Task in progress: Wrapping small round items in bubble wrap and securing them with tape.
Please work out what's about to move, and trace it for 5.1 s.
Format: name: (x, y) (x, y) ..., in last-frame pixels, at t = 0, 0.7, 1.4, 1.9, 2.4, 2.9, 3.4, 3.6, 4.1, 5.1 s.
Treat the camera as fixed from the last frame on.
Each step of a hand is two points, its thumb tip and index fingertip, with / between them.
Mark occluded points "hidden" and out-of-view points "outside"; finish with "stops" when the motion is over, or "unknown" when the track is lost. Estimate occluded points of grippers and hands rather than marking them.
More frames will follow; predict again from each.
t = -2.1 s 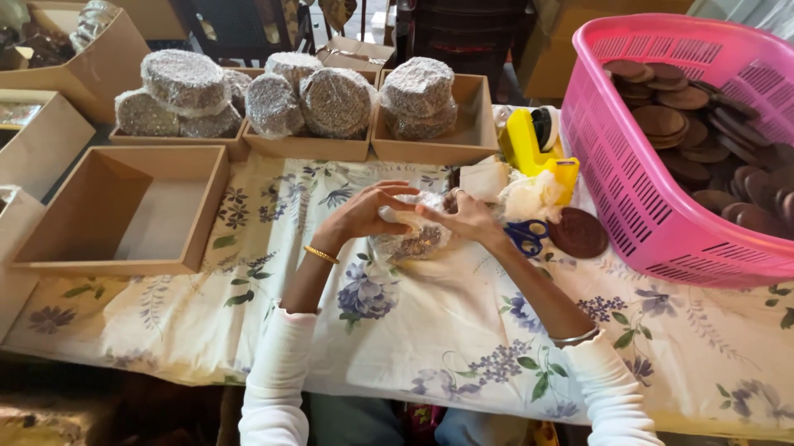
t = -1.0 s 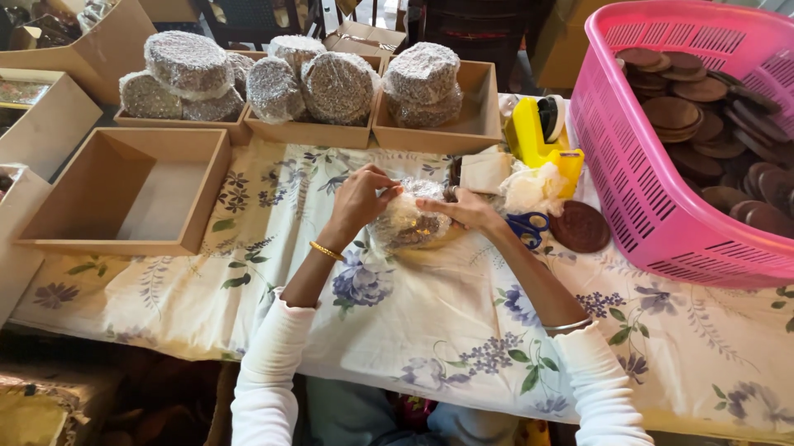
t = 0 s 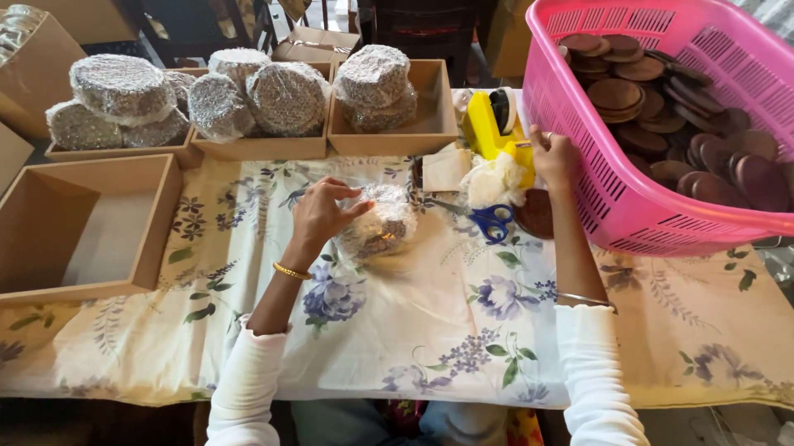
right hand: (531, 126)/(536, 141) (536, 113)/(541, 123) (507, 129)/(517, 128) (501, 108)/(515, 101) (512, 110)/(523, 107) (512, 124)/(524, 122) (514, 130)/(520, 123) (520, 131)/(523, 118) (513, 114)/(522, 95) (538, 115)/(535, 108)

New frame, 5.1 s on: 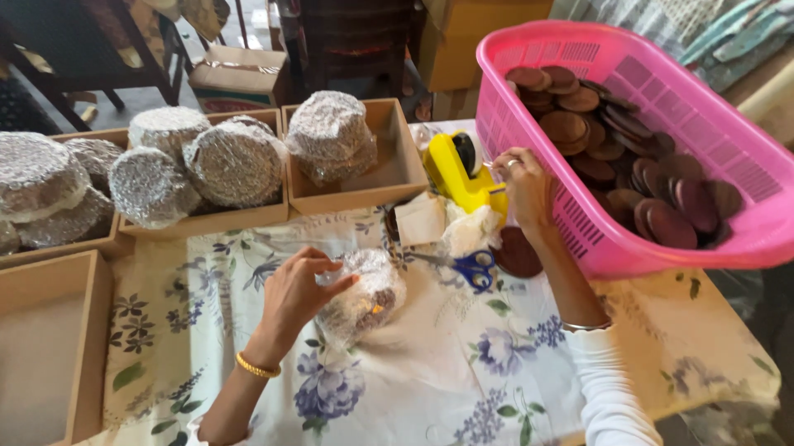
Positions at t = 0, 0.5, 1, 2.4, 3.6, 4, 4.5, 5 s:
strip of clear tape: (489, 165) (507, 197) (506, 234) (522, 222) (346, 258) (353, 264) hidden hidden
left hand: (355, 280)/(337, 268) (354, 278)/(335, 266) (354, 279)/(336, 267) (355, 276)/(333, 264) (363, 281)/(333, 276) (364, 283)/(334, 278) (366, 293)/(347, 269) (362, 295)/(343, 269)
right hand: (501, 171)/(498, 165) (514, 202)/(514, 199) (501, 254)/(505, 232) (522, 224)/(527, 222) (353, 267)/(366, 257) (369, 271)/(403, 248) (441, 247)/(455, 241) (492, 169)/(501, 167)

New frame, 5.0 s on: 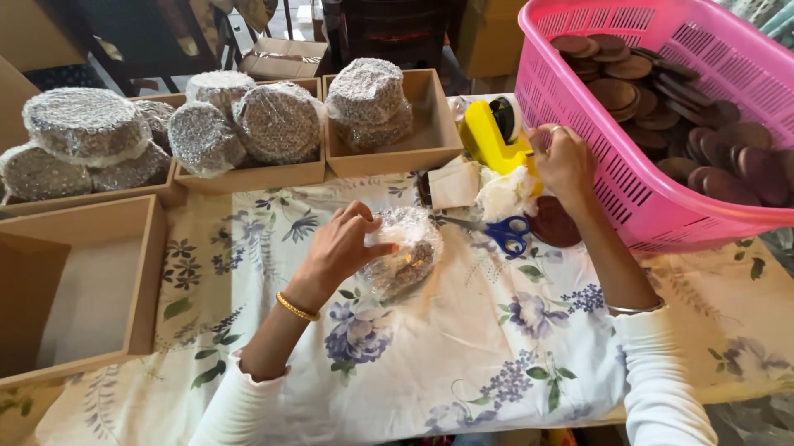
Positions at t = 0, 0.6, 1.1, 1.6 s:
strip of clear tape: hidden (528, 131) (536, 160) (543, 162)
right hand: (529, 135)/(539, 135) (534, 132)/(530, 136) (543, 170)/(541, 172) (547, 169)/(545, 171)

